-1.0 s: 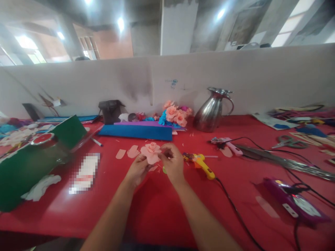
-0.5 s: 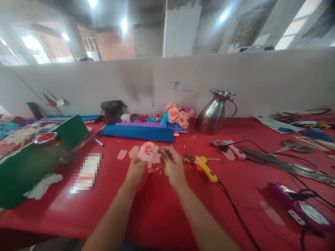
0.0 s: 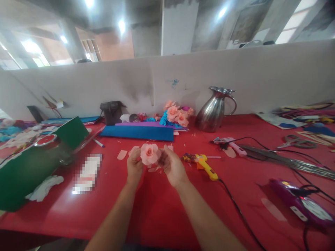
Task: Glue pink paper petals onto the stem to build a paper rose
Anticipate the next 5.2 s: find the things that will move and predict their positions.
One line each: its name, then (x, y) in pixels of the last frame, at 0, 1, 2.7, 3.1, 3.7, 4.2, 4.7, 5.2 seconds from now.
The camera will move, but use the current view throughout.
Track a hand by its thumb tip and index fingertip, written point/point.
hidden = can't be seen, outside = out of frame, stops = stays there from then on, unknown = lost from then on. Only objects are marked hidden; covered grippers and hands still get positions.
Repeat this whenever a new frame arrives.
pink paper rose: (150, 153) (146, 149) (128, 148) (135, 156) (137, 151) (136, 152) (137, 151) (141, 157)
thin wooden stick: hidden hidden hidden hidden hidden (150, 134) (146, 139) (148, 149)
left hand: (146, 157)/(148, 154) (149, 155)/(148, 149) (132, 155)/(131, 152) (139, 158)/(138, 158) (139, 155)/(140, 152) (139, 155)/(140, 150) (138, 155)/(140, 150) (141, 160)/(143, 157)
right hand: (165, 145)/(159, 152) (165, 144)/(156, 151) (216, 159)/(213, 161) (162, 142)/(159, 144) (161, 140)/(159, 141) (157, 136)/(158, 136) (146, 133)/(143, 141) (146, 149)/(145, 152)

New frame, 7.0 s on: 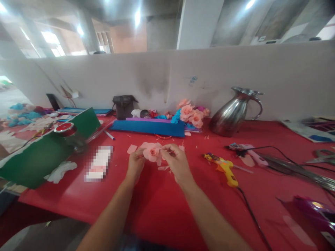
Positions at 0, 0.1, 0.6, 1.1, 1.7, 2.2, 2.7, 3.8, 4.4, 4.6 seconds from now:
pink paper rose: (153, 151) (153, 151) (150, 149) (149, 149) (149, 147) (148, 145) (148, 145) (147, 146) (149, 151) (152, 155)

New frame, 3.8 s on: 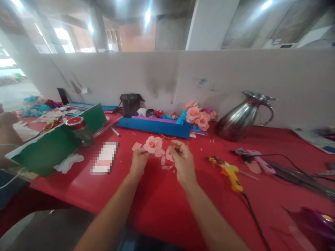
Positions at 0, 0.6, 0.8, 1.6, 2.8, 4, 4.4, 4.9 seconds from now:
pink paper rose: (153, 144) (154, 149) (158, 154) (156, 150) (155, 149) (155, 147) (151, 143) (151, 141)
left hand: (155, 150)/(155, 147) (157, 152)/(158, 150) (159, 155)/(160, 155) (158, 154)/(159, 150) (153, 154)/(156, 149) (155, 151)/(156, 150) (153, 149)/(153, 145) (152, 147)/(153, 144)

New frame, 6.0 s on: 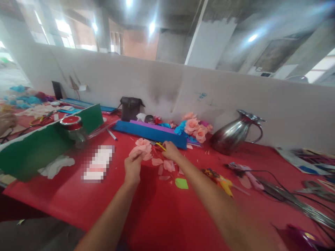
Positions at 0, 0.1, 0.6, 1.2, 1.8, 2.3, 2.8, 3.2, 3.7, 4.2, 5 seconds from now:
pink paper rose: (143, 147) (145, 148) (148, 150) (145, 149) (148, 152) (152, 154) (153, 155) (153, 155) (153, 155) (153, 155) (150, 153)
scissors with red and yellow handles: (162, 147) (160, 146) (164, 142) (173, 141) (187, 165) (172, 172) stops
left hand: (147, 152)/(144, 150) (147, 153)/(146, 151) (149, 155)/(149, 153) (148, 153)/(147, 150) (152, 156)/(152, 153) (156, 157)/(155, 153) (157, 159)/(157, 158) (156, 159)/(156, 158) (157, 159)/(157, 157) (156, 159)/(156, 156) (155, 158)/(154, 153)
right hand: (163, 153)/(162, 148) (163, 152)/(163, 145) (167, 150)/(166, 143) (177, 146)/(181, 149) (187, 170)/(174, 168) (172, 181)/(161, 175) (173, 181)/(162, 172) (174, 180)/(162, 177) (175, 179)/(162, 175) (175, 177)/(165, 180) (174, 177)/(165, 185)

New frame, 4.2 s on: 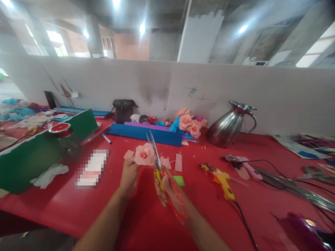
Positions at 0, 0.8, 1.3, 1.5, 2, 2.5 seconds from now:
pink paper rose: (145, 154) (141, 152) (138, 149) (138, 148) (139, 149) (140, 150)
left hand: (148, 158)/(148, 155) (146, 157)/(145, 152) (142, 154)/(142, 152) (143, 154)/(142, 151) (144, 154)/(144, 151) (144, 156)/(144, 153)
right hand: (164, 175)/(156, 179) (163, 174)/(157, 183) (163, 173)/(156, 176) (161, 176)/(153, 180) (160, 177)/(155, 186) (161, 175)/(156, 189)

